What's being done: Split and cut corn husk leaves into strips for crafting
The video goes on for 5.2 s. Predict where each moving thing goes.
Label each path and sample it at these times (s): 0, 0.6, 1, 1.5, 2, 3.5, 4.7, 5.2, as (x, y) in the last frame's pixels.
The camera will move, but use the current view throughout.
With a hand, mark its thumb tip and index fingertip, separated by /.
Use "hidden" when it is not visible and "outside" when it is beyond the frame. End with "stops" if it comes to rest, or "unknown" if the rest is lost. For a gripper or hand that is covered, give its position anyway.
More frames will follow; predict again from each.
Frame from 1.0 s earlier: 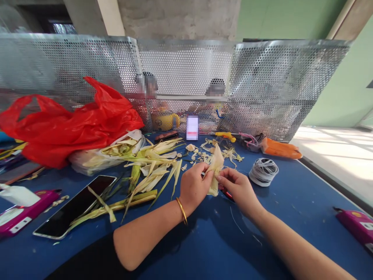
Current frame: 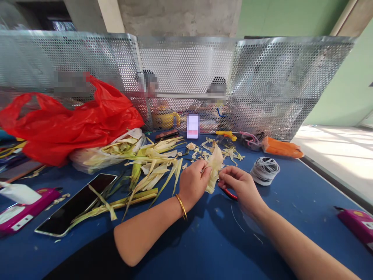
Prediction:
red and yellow scissors: (228, 191) (228, 191) (228, 191) (228, 191) hidden (229, 186) (224, 183) (224, 184)
pale corn husk leaf: (214, 166) (213, 164) (197, 163) (198, 157) (215, 173) (195, 180) (193, 176) (188, 178)
left hand: (208, 168)/(208, 174) (205, 166)/(204, 173) (193, 160)/(194, 162) (195, 158)/(197, 162) (216, 170)/(218, 175) (207, 167)/(202, 168) (201, 161)/(195, 169) (204, 164)/(200, 165)
right hand: (218, 174)/(221, 177) (221, 174)/(223, 176) (268, 150)/(271, 157) (258, 151)/(258, 152) (219, 185)/(212, 186) (241, 188)/(227, 173) (218, 188)/(217, 178) (219, 188)/(218, 186)

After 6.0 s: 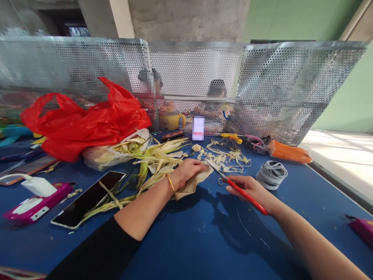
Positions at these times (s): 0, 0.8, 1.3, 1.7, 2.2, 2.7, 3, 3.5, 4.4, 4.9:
red and yellow scissors: (232, 184) (232, 189) (240, 193) stops
pale corn husk leaf: (195, 180) (204, 183) (218, 194) (204, 182) (198, 176) (212, 194) (225, 179) (224, 179) (247, 162) (234, 160)
short pale husk piece: hidden hidden hidden (253, 165) (231, 171) (221, 162) (204, 149) (194, 154) (176, 163) (176, 163)
left hand: (212, 168)/(208, 171) (208, 165)/(206, 165) (219, 167)/(213, 172) (206, 159)/(202, 165) (208, 155)/(206, 158) (222, 172)/(223, 176) (202, 162)/(207, 160) (213, 166)/(212, 166) (213, 170)/(215, 177) (197, 153)/(200, 160)
right hand: (224, 189)/(227, 192) (229, 183)/(231, 184) (225, 177)/(232, 184) (256, 161)/(254, 161) (240, 165)/(245, 173) (227, 177)/(229, 182) (235, 170)/(234, 174) (236, 171)/(237, 175) (262, 159)/(264, 162) (246, 170)/(247, 168)

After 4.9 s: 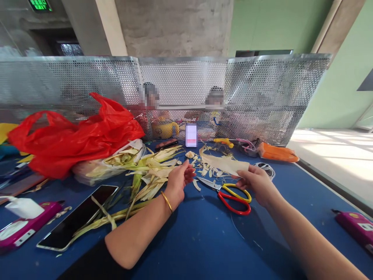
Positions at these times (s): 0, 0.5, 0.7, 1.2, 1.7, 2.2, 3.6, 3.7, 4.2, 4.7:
red and yellow scissors: (229, 195) (229, 195) (223, 193) (224, 192) (229, 186) (229, 185) (222, 186) (227, 193) stops
pale corn husk leaf: (224, 164) (200, 192) (188, 192) (187, 188) (186, 189) (192, 192) (204, 191) (208, 195) (218, 173) (229, 169)
left hand: (189, 160)/(192, 166) (193, 167)/(196, 169) (192, 166)/(193, 169) (196, 169)/(200, 172) (193, 165)/(197, 172) (201, 172)/(204, 179) (203, 170)/(208, 169) (207, 171)/(211, 170) (195, 165)/(196, 168) (202, 168)/(201, 174)
right hand: (235, 173)/(237, 171) (208, 205)/(210, 204) (231, 197)/(227, 189) (223, 197)/(217, 186) (234, 165)/(220, 185) (227, 170)/(221, 186) (217, 184)/(218, 184) (208, 196)/(208, 195) (231, 170)/(231, 173) (247, 159)/(247, 165)

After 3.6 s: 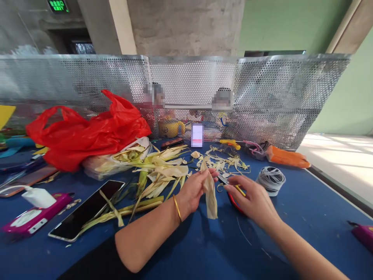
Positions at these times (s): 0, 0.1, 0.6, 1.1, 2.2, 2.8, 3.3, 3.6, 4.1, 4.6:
red and yellow scissors: (232, 189) (238, 198) stops
pale corn husk leaf: (210, 193) (214, 197) (225, 175) (236, 172) (224, 213) (213, 209) (189, 172) (201, 188) (227, 217) (228, 223)
left hand: (209, 171)/(215, 171) (213, 172)/(218, 172) (201, 166)/(203, 169) (208, 170)/(208, 175) (229, 185)/(228, 184) (220, 179)/(217, 184) (186, 157)/(185, 163) (207, 168)/(205, 171) (230, 186)/(229, 188) (226, 186)/(229, 189)
right hand: (224, 187)/(225, 186) (214, 198)/(214, 197) (239, 173)/(239, 176) (256, 162)/(256, 169) (226, 184)/(232, 193) (234, 181)/(234, 187) (300, 217)/(292, 224) (240, 188)/(242, 192) (225, 185)/(233, 193) (224, 185)/(229, 188)

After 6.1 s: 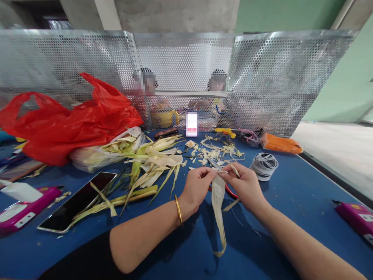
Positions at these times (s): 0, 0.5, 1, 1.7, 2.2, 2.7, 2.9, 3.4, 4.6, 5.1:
pale corn husk leaf: (218, 202) (213, 194) (209, 196) (210, 191) (203, 182) (189, 163) (211, 182) (225, 192) (217, 182) (222, 184)
left hand: (221, 171)/(222, 177) (219, 168)/(218, 174) (218, 168)/(217, 174) (218, 171)/(217, 179) (206, 163)/(207, 170) (194, 154)/(194, 160) (215, 168)/(215, 172) (225, 179)/(226, 183) (225, 170)/(226, 175) (226, 176)/(228, 184)
right hand: (219, 171)/(222, 175) (219, 170)/(226, 177) (219, 174)/(221, 175) (223, 174)/(223, 181) (230, 183)/(227, 186) (311, 151)/(304, 162) (228, 166)/(231, 173) (222, 170)/(227, 172) (224, 171)/(227, 174) (226, 168)/(231, 172)

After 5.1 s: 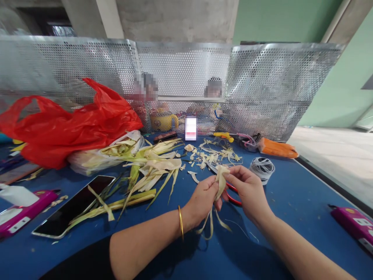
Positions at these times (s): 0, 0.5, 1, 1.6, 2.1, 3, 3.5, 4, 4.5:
pale corn husk leaf: (220, 188) (222, 182) (217, 168) (215, 176) (192, 168) (156, 160) (184, 165) (190, 164) (187, 159)
narrow yellow-green husk leaf: (173, 179) (173, 179) (173, 179) (173, 179) (173, 179) (170, 171) (180, 192) (199, 195) (205, 180)
left hand: (224, 180)/(226, 188) (222, 184)/(223, 195) (204, 166)/(200, 175) (213, 171)/(223, 177) (196, 164)/(196, 167) (154, 167)/(149, 171) (193, 179)/(188, 185) (204, 176)/(199, 183) (198, 164)/(195, 173)
right hand: (224, 172)/(228, 176) (223, 174)/(224, 172) (234, 164)/(237, 168) (223, 178)/(219, 178) (212, 194)/(207, 194) (210, 194)/(206, 196) (206, 189)/(206, 174) (212, 179)/(213, 182) (232, 170)/(230, 176)

